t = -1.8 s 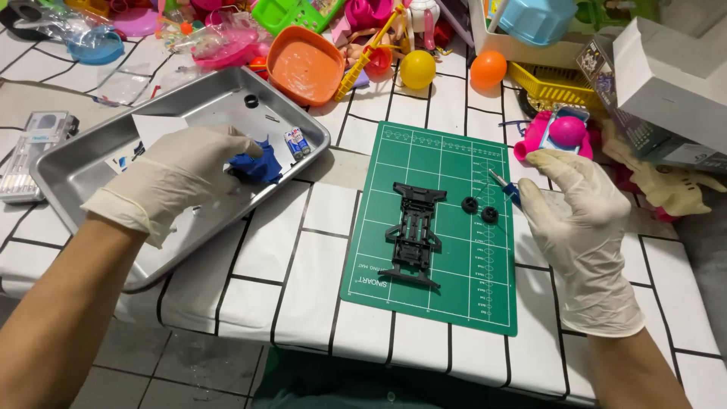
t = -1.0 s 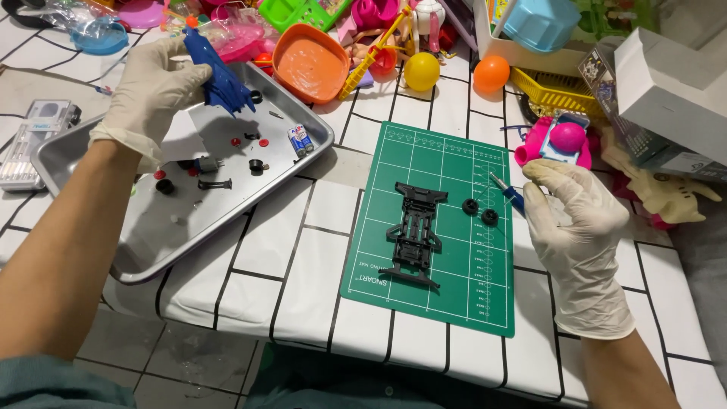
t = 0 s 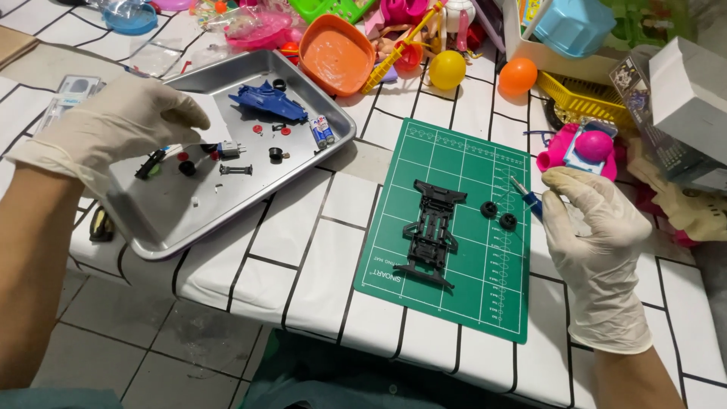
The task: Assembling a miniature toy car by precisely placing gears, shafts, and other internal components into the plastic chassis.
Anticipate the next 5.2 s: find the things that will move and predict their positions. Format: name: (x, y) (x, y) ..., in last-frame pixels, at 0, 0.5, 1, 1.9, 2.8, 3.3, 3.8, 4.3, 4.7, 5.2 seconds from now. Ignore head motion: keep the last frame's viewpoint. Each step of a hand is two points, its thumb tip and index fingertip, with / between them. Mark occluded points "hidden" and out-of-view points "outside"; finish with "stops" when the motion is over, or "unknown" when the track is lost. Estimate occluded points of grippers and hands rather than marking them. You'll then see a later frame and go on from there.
small black plastic bar piece: (149, 165) (142, 171) (136, 148) (139, 143) (139, 143) (139, 143) (139, 143) (139, 143) hidden hidden
tiny white gear: (218, 186) (218, 186) (218, 186) (219, 188) (448, 213) (455, 213) (454, 221) (457, 229) (454, 235) (427, 242)
left hand: (191, 141)/(206, 128) (157, 166)/(150, 154) (111, 151)/(136, 139) (200, 192)/(208, 207) (461, 205)/(455, 204) (466, 212)/(459, 210) (465, 226)/(462, 213) (425, 184)/(436, 171) (412, 243)/(425, 206) (412, 269)/(424, 224)
right hand: (552, 186)/(549, 176) (551, 189)/(548, 177) (549, 186)/(546, 176) (551, 187)/(546, 176) (475, 222)/(479, 214) (454, 218)/(461, 208) (454, 224)/(454, 219) (462, 227)/(457, 229) (461, 231)/(454, 230) (433, 237)/(426, 234)

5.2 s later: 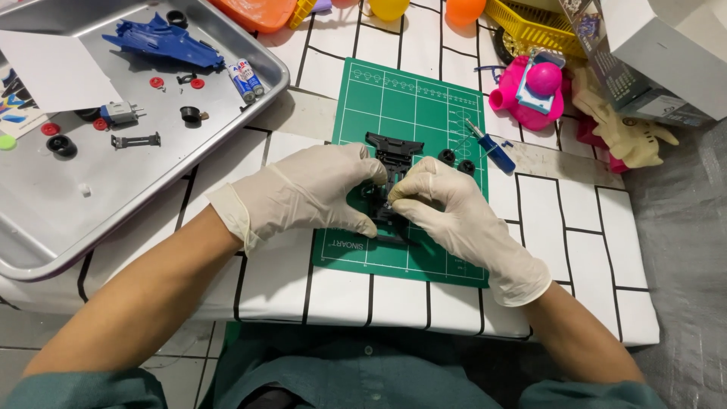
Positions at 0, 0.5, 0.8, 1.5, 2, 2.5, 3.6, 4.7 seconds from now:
left hand: (376, 237)/(383, 184) (376, 226)/(382, 185) stops
right hand: (396, 200)/(389, 197) (391, 203)/(385, 198) (391, 203)/(384, 200) (389, 202)/(387, 200) (393, 193)/(385, 187) (385, 202)/(377, 192) (384, 209)/(381, 193) (389, 203)/(383, 192)

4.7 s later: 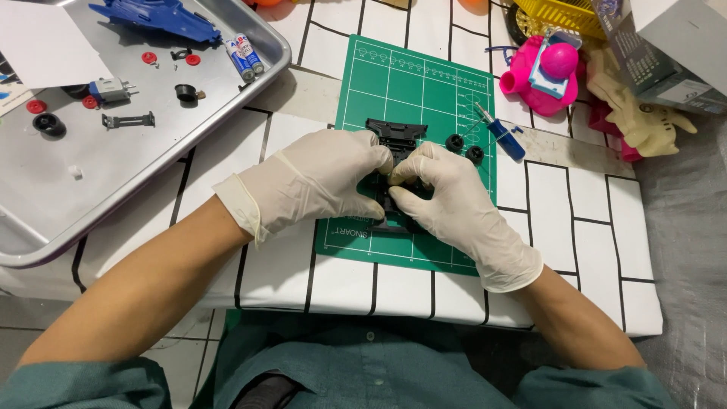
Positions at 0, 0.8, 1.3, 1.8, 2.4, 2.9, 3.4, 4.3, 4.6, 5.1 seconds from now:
white-backed sticker sheet: (45, 44) (45, 44) (45, 44) (45, 44) (45, 44) (45, 44) (45, 44) (45, 44) (51, 38) outside
left hand: (380, 211)/(391, 169) (382, 210)/(388, 170) (381, 209)/(388, 170) (382, 209)/(390, 167) (383, 210)/(389, 168) (384, 210)/(389, 168) (380, 209)/(387, 168) (55, 54)/(93, 30) (82, 116)/(103, 55) outside
right hand: (396, 189)/(390, 178) (408, 183)/(397, 181) (411, 197)/(388, 193) (415, 191)/(394, 180) (414, 194)/(389, 182) (417, 193)/(389, 180) (422, 186)/(397, 177) (441, 167)/(436, 152) stops

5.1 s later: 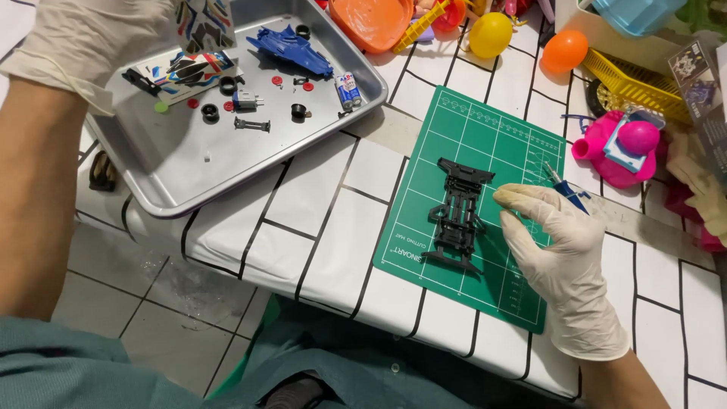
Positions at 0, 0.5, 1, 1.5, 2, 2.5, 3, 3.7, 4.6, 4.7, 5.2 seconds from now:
white-backed sticker sheet: (206, 23) (171, 102) stops
thin metal shaft: hidden hidden hidden hidden hidden hidden (216, 100) hidden (508, 206) stops
left hand: (186, 14)/(182, 24) (223, 57)/(239, 50) (232, 96)/(236, 96) (226, 85)/(234, 79) (221, 66)/(231, 67) (240, 81)/(250, 76) (210, 101)/(211, 93) (231, 84)/(226, 87) (509, 203)/(490, 222) (513, 210)/(501, 229) (510, 212)/(507, 226)
right hand: (501, 212)/(500, 198) (501, 213)/(499, 198) (500, 215)/(498, 200) (518, 206)/(516, 196) (568, 195)/(565, 182) (555, 194)/(552, 184) (548, 194)/(545, 185) (550, 194)/(548, 186) (518, 212)/(530, 206) (517, 211)/(524, 206) (512, 212)/(514, 214)

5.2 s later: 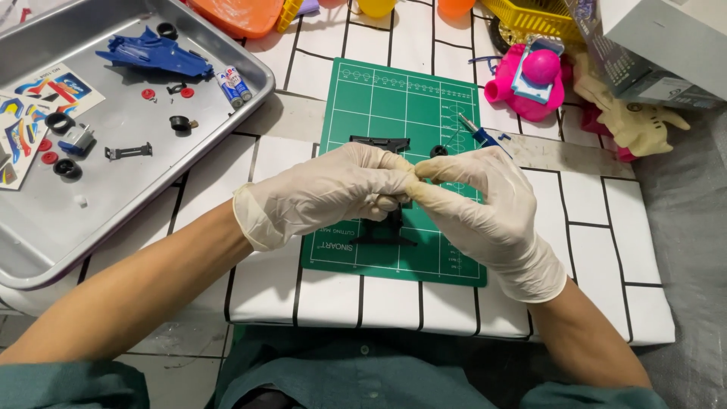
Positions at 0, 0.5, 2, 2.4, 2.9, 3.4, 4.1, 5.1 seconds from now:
thin metal shaft: (415, 176) (398, 157) hidden hidden hidden hidden hidden hidden
left hand: (417, 179)/(418, 194) (379, 144)/(385, 132) (356, 155)/(367, 149) (362, 163)/(372, 154) (365, 166)/(376, 162) (365, 164)/(374, 159) (365, 165)/(377, 161) (378, 146)/(384, 138)
right hand: (414, 180)/(411, 184) (401, 156)/(403, 151) (383, 153)/(375, 156) (387, 157)/(377, 160) (391, 162)/(377, 162) (391, 164)/(377, 159) (391, 164)/(380, 158) (388, 155)/(388, 141)

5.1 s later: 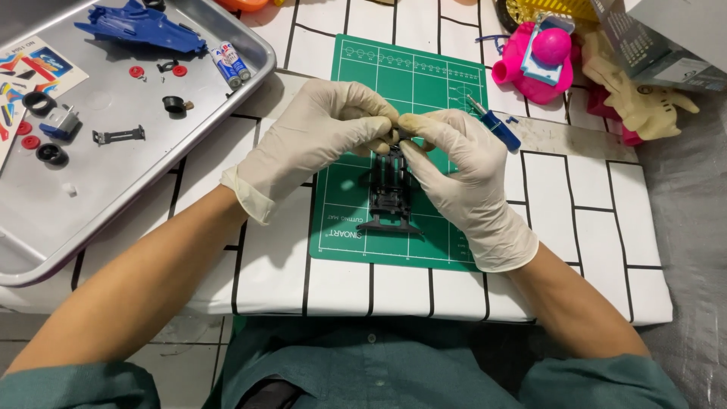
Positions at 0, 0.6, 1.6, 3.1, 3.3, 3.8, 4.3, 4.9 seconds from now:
left hand: (392, 127)/(397, 118) (397, 139)/(402, 126) (402, 135)/(407, 120) (385, 138)/(389, 108) stops
right hand: (402, 136)/(403, 121) (399, 137)/(407, 133) (404, 134)/(412, 134) (404, 138)/(406, 136) (400, 140)/(402, 135) (393, 141)/(393, 137) (394, 138)/(398, 140) (402, 139)/(402, 145)

